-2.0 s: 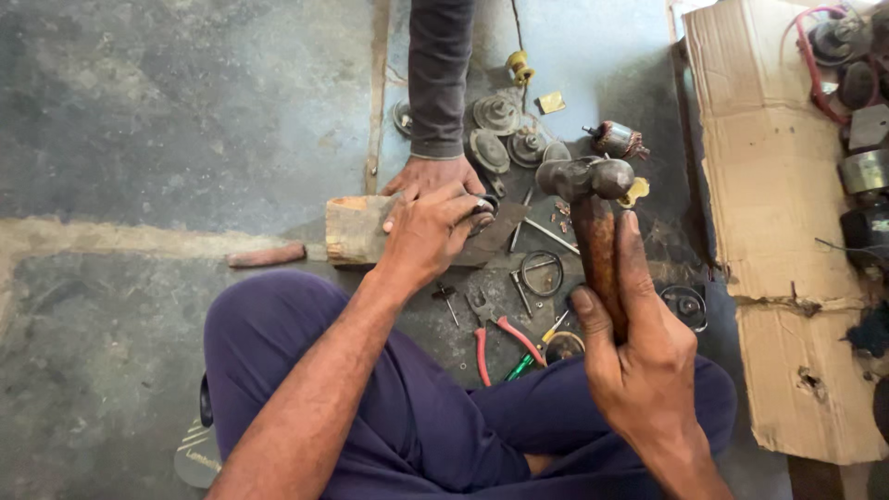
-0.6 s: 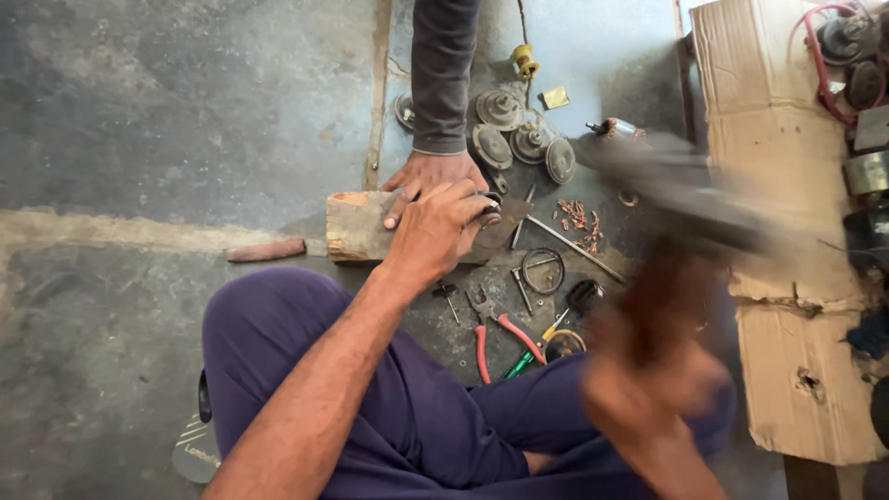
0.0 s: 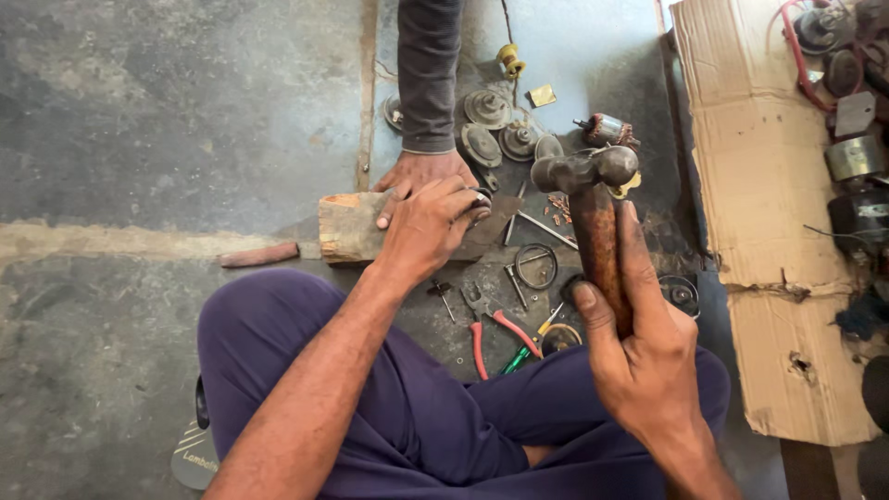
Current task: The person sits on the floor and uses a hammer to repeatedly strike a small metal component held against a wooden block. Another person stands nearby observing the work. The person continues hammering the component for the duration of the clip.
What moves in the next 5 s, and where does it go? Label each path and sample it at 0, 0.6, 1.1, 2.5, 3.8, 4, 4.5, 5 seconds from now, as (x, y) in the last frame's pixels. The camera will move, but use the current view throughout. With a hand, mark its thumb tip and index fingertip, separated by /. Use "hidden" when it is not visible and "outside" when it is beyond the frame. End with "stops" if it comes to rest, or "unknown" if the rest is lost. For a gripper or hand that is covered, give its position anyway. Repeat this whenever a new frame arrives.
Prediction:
ball-peen hammer with wooden handle: (593, 222) (577, 213) (650, 208) (536, 226) (623, 205) (654, 207) (648, 219) (585, 216)
small steel punch: (481, 199) (488, 201) (489, 197) (480, 199) (471, 193) (465, 188) (471, 181) (486, 191)
left hand: (485, 214)/(483, 202) (486, 217)/(483, 202) (485, 214)/(485, 201) (484, 215)/(477, 201) (480, 212)/(470, 202) (479, 207)/(474, 190) (476, 206)/(477, 186) (481, 212)/(479, 194)
right hand: (583, 286)/(631, 204) (565, 286)/(608, 206) (601, 280)/(680, 207) (534, 283)/(568, 204) (603, 273)/(665, 192) (635, 275)/(703, 195) (627, 284)/(693, 206) (572, 280)/(623, 200)

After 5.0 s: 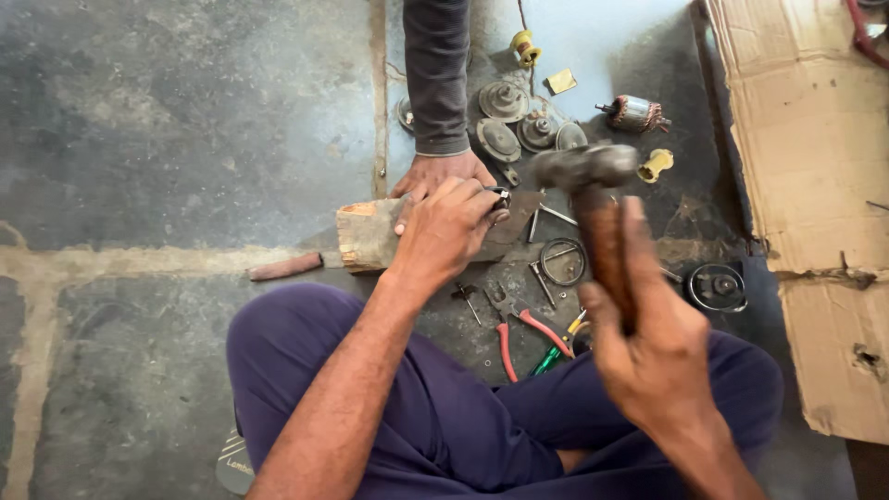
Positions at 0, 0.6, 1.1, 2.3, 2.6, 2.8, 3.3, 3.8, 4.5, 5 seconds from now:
ball-peen hammer with wooden handle: (597, 219) (575, 214) (580, 213) (565, 208) (602, 211) (600, 210) (578, 205) (570, 204) (535, 215) (636, 268)
right hand: (588, 284)/(635, 201) (582, 282)/(630, 198) (571, 282)/(612, 196) (568, 276)/(607, 193) (594, 276)/(644, 191) (592, 273)/(641, 187) (574, 272)/(618, 184) (568, 278)/(604, 190) (546, 278)/(566, 199) (621, 280)/(617, 272)

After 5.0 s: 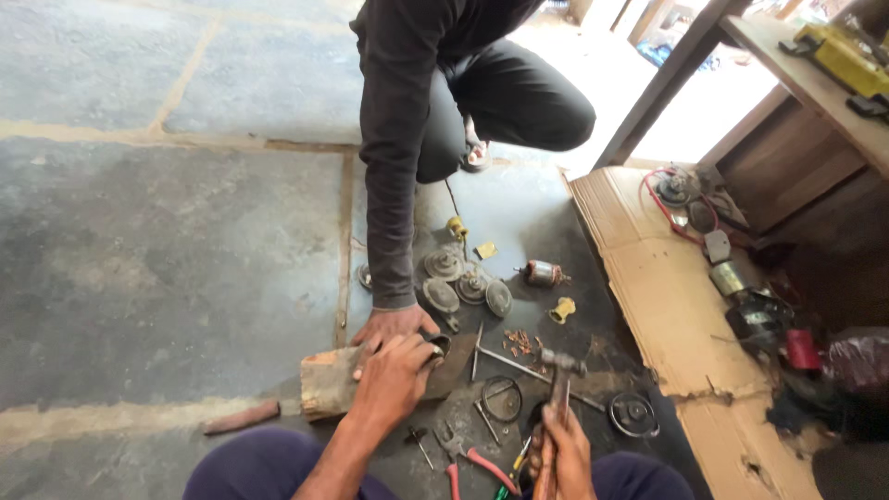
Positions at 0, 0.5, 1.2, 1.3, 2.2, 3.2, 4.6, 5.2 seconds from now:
ball-peen hammer with wooden handle: (558, 396) (560, 410) (560, 421) (563, 420) (562, 417) (561, 440) (472, 355) (531, 338)
right hand: (548, 408)/(545, 401) (549, 423)/(547, 414) (553, 426)/(551, 426) (553, 427)/(550, 426) (555, 419)/(550, 419) (562, 412)/(557, 419) (487, 399)/(493, 332) (527, 400)/(554, 334)

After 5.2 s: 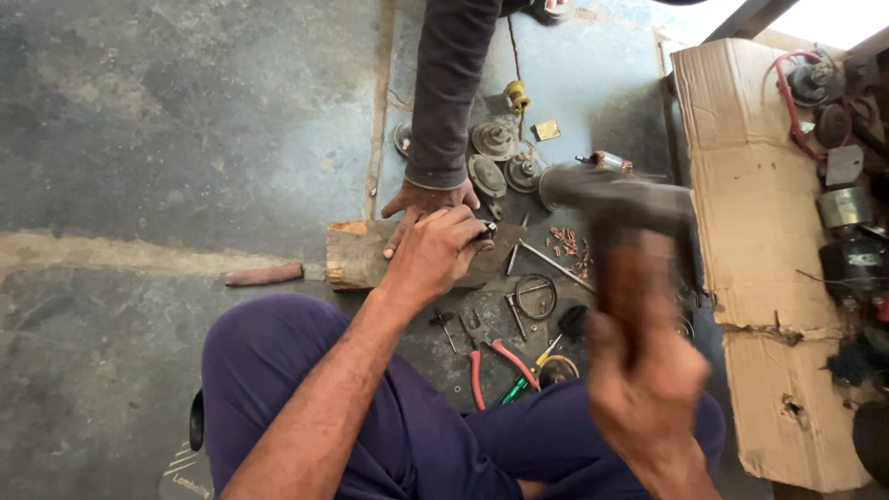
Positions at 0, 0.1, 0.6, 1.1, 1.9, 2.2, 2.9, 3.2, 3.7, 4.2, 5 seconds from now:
ball-peen hammer with wooden handle: (622, 247) (657, 270) (576, 258) (532, 258) (558, 247) (645, 234) (614, 302) (615, 339) (612, 350) (610, 356) (612, 359)
small steel punch: (489, 228) (486, 232) (486, 237) (484, 233) (481, 227) (479, 224) (479, 213) (483, 232) (480, 234) (481, 237) (481, 227)
right hand: (599, 318)/(656, 247) (601, 314)/(662, 252) (555, 314)/(590, 244) (558, 300)/(580, 226) (556, 297)/(583, 225) (599, 291)/(654, 219) (621, 326)/(615, 301) (628, 339)/(609, 335) (628, 342)/(609, 338) (636, 329)/(613, 332) (638, 333)/(615, 334)

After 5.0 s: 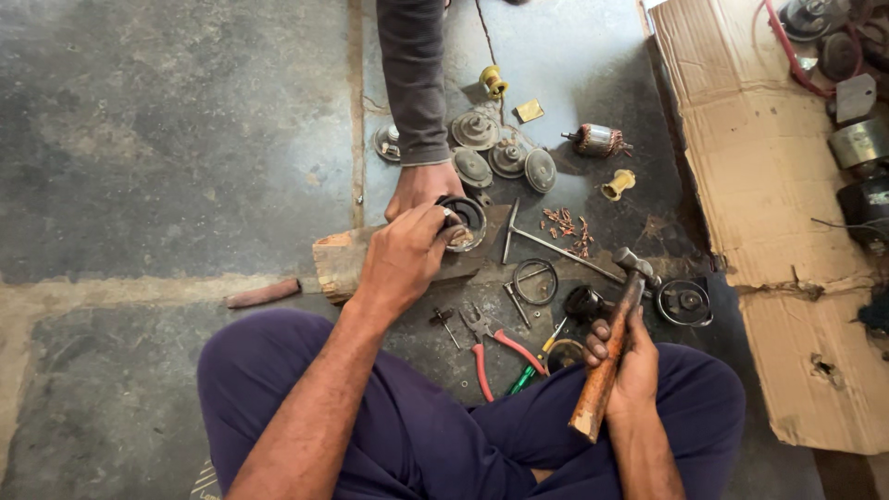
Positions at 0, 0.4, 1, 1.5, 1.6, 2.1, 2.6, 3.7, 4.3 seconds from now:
ball-peen hammer with wooden handle: (613, 337) (611, 335) (589, 316) (482, 258) (489, 250) (589, 242) (610, 259) (535, 250) (668, 259)
small steel punch: (449, 215) (449, 212) (462, 228) (464, 226) (464, 226) (466, 224) (464, 226) (463, 224) (469, 229)
left hand: (454, 232)/(449, 219) (458, 233)/(444, 222) (462, 243)/(455, 228) (458, 246)/(457, 225) (462, 241)/(457, 225) (457, 244)/(456, 226) (459, 242)/(457, 228) stops
right hand: (638, 307)/(614, 311) (637, 306)/(614, 311) (583, 315)/(603, 273) (495, 313)/(508, 234) (501, 311)/(521, 232) (563, 315)/(617, 232) (572, 325)/(638, 247) (535, 314)/(572, 237) (589, 332)/(662, 260)

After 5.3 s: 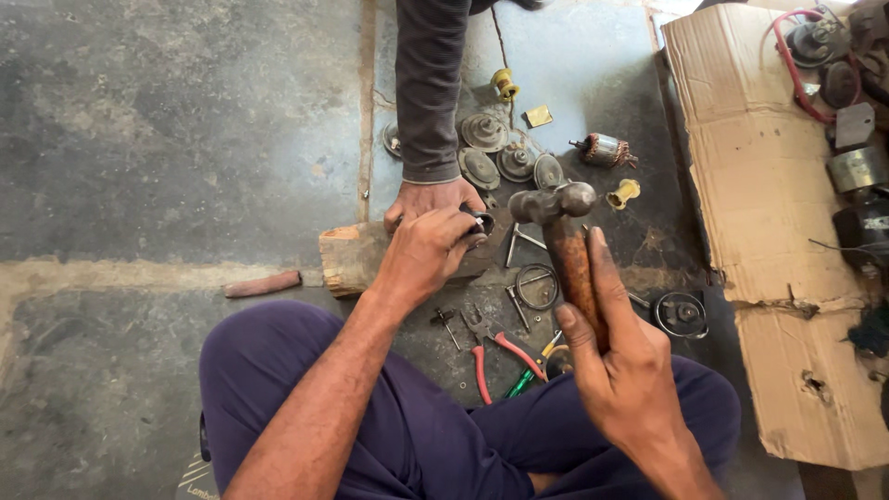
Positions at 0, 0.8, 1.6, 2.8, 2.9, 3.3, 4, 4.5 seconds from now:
ball-peen hammer with wooden handle: (567, 250) (520, 254) (522, 248) (566, 262) (561, 260) (504, 257) (644, 246) (682, 250)
right hand: (566, 308)/(603, 231) (532, 314)/(555, 242) (532, 306)/(558, 229) (562, 319)/(601, 247) (560, 319)/(597, 245) (515, 311)/(532, 235) (579, 302)/(641, 232) (602, 304)/(668, 246)

